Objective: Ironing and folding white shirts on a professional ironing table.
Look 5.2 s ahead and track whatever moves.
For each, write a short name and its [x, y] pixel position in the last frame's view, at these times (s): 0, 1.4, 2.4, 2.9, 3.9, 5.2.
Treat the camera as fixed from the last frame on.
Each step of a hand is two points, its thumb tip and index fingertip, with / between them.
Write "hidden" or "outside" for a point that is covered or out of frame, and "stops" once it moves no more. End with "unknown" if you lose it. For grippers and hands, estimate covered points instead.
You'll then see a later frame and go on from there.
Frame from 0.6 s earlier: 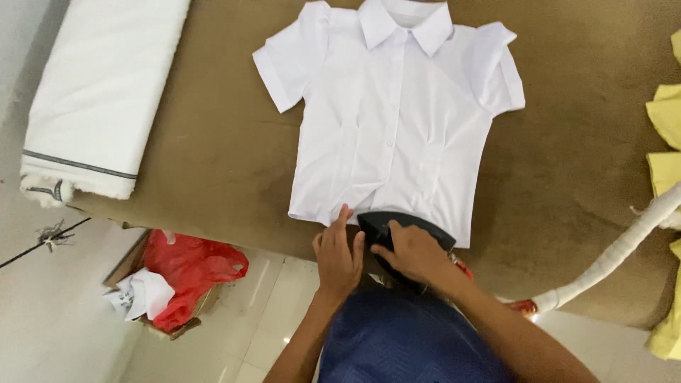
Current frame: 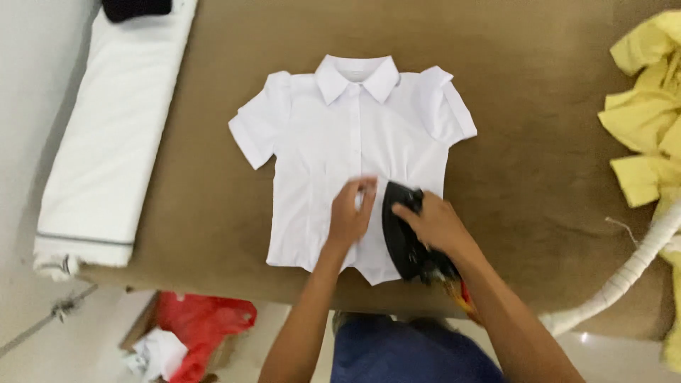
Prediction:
white short-sleeved shirt: [356, 168] [337, 162] [346, 163] [346, 163] [338, 156] [341, 168]
black steam iron: [412, 234] [362, 207] [357, 256] [328, 270] [289, 251] [310, 222]
left hand: [373, 188]/[374, 179] [342, 257]/[346, 235] [288, 249]/[272, 251] [265, 257]/[245, 253] [274, 136]/[271, 125] [310, 152]/[321, 150]
right hand: [393, 206]/[413, 215] [342, 171]/[367, 179] [314, 260]/[337, 240] [281, 284]/[301, 258] [258, 226]/[287, 223] [292, 183]/[303, 201]

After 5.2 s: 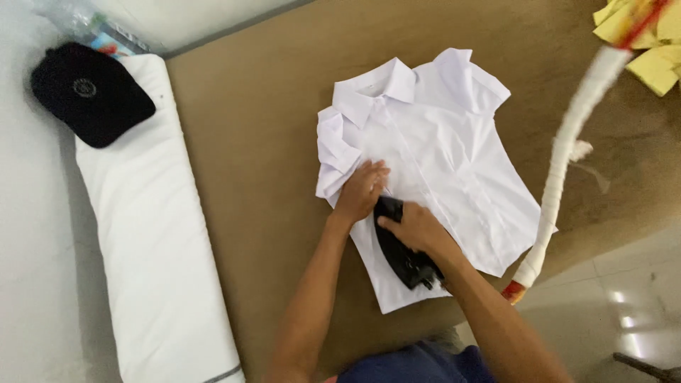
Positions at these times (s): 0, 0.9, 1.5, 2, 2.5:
white short-sleeved shirt: [420, 179] [419, 181] [422, 174] [406, 188] [451, 231]
black steam iron: [404, 245] [486, 220] [528, 257] [590, 145] [590, 145]
left hand: [383, 178]/[387, 171] [449, 153]/[458, 144] [457, 157]/[453, 131] [367, 268]/[350, 268] [425, 244]/[397, 253]
right hand: [381, 216]/[401, 227] [474, 196]/[485, 196] [518, 240]/[520, 234] [537, 175]/[541, 153] [494, 193]/[493, 188]

